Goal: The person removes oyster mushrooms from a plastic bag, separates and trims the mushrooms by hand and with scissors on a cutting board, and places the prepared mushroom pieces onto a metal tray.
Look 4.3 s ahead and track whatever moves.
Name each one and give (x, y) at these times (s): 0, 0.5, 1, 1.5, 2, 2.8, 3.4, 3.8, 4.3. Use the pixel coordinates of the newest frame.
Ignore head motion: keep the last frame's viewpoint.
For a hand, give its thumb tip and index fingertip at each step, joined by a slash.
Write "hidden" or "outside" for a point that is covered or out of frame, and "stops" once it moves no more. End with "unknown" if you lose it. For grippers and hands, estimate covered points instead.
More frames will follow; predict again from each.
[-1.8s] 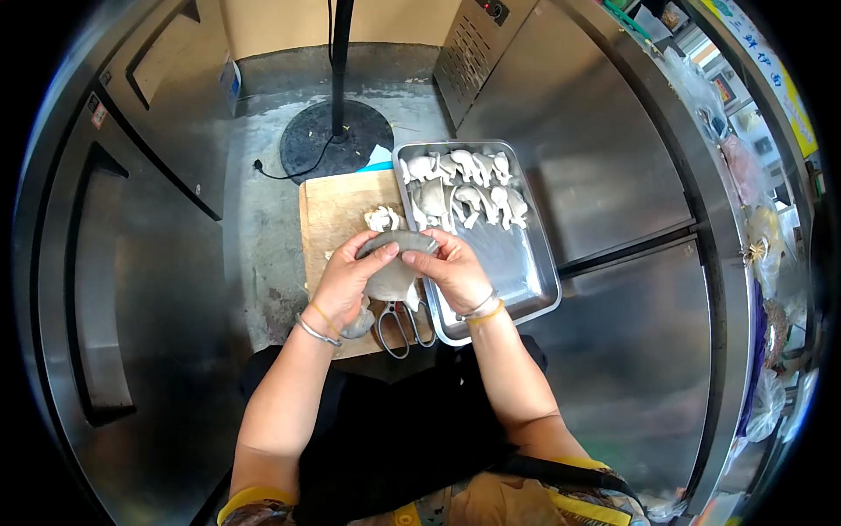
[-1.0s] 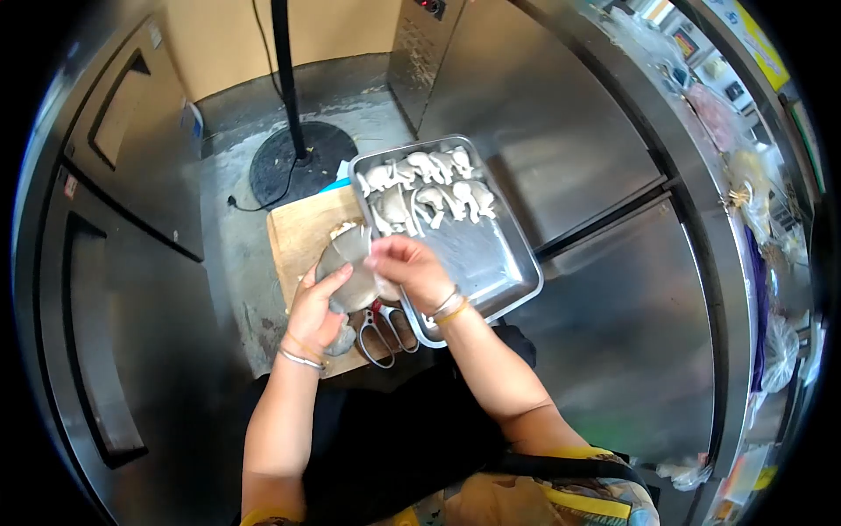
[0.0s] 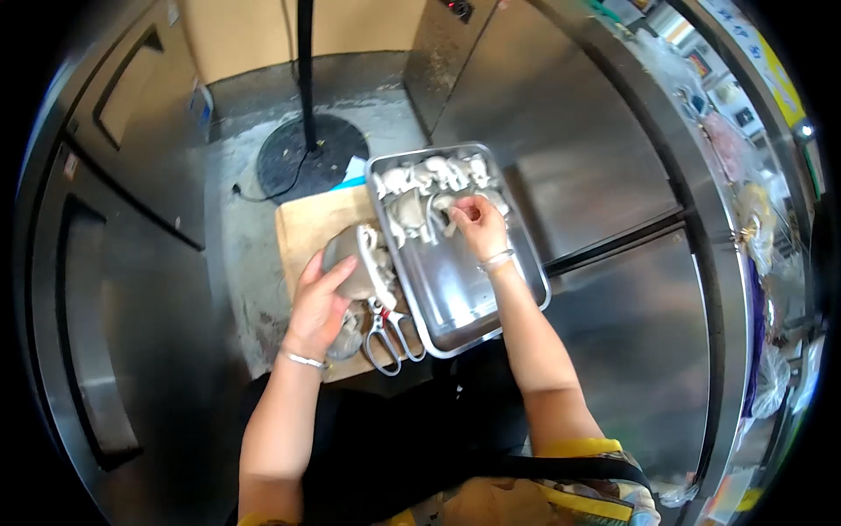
large grey oyster mushroom: (352, 260) (389, 265) (377, 271) (330, 262) (334, 261) (488, 195) (490, 202) stops
long torn oyster mushroom piece: hidden hidden hidden (447, 220) (427, 196) (433, 205) stops
medium pale oyster mushroom: hidden hidden hidden hidden hidden (325, 321) (325, 321) (325, 321) (327, 303)
left hand: (350, 259)/(349, 239) (368, 271)/(368, 257) (370, 268)/(371, 256) (304, 248)/(310, 245) (313, 246)/(320, 240) (311, 244)/(314, 233) (291, 284)/(287, 279) (284, 304)/(279, 298) (299, 300)/(291, 295)
right hand: (451, 217)/(460, 208) (395, 269)/(392, 255) (381, 277)/(377, 259) (447, 222)/(447, 220) (433, 202)/(442, 184) (491, 204)/(497, 198) (358, 324)/(350, 304) (337, 321)/(327, 307) (345, 313)/(338, 302)

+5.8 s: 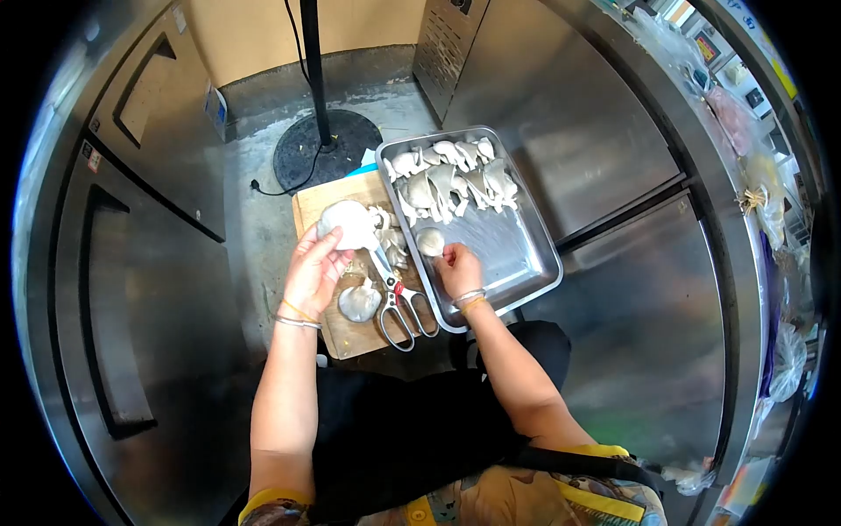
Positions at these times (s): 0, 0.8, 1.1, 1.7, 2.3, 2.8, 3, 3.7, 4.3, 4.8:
medium pale oyster mushroom: (347, 224) (406, 262) (364, 238) (397, 244) (446, 236) stops
grey-white oyster mushroom: (359, 302) (359, 302) (359, 302) (359, 302) (362, 300) (363, 303) (356, 304) (355, 268) (359, 269) (364, 273)
left hand: (335, 230)/(336, 217) (401, 257)/(405, 249) (354, 230)/(361, 220) (392, 245)/(394, 235) (358, 310)/(342, 288) (357, 304)/(345, 280) (340, 297)/(330, 280) (342, 263)/(343, 250) (349, 263)/(349, 250) (351, 265)/(353, 256)
right hand: (442, 260)/(448, 255) (408, 267)/(408, 259) (466, 221)/(466, 213) (413, 255)/(412, 240) (442, 249)/(448, 240) (393, 278)/(384, 265) (369, 296)/(359, 288) (371, 265)/(368, 251) (362, 267)/(360, 260) (366, 262)/(365, 259)

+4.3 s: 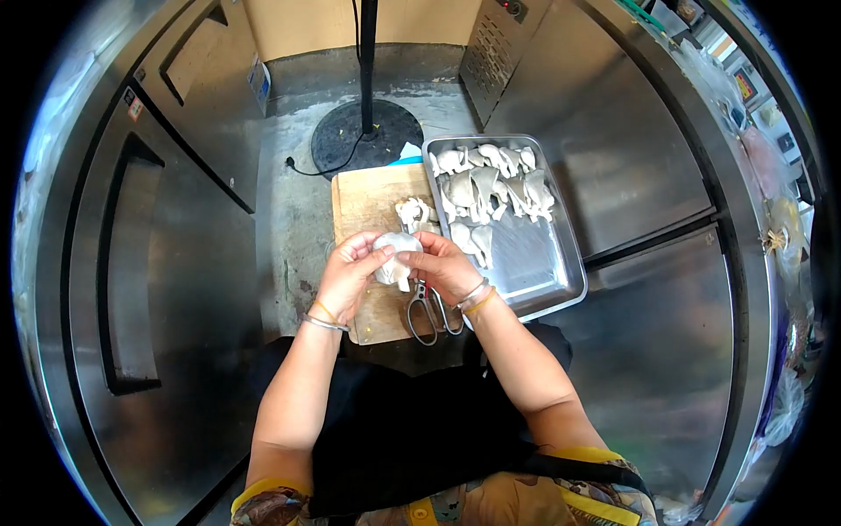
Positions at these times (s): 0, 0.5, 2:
grey-white oyster mushroom: (396, 256) (400, 261) (472, 234)
left hand: (391, 248)/(391, 236) (392, 250)/(395, 242) (421, 236)/(422, 225)
right hand: (402, 254)/(400, 247) (407, 250)/(406, 247) (472, 240)/(480, 231)

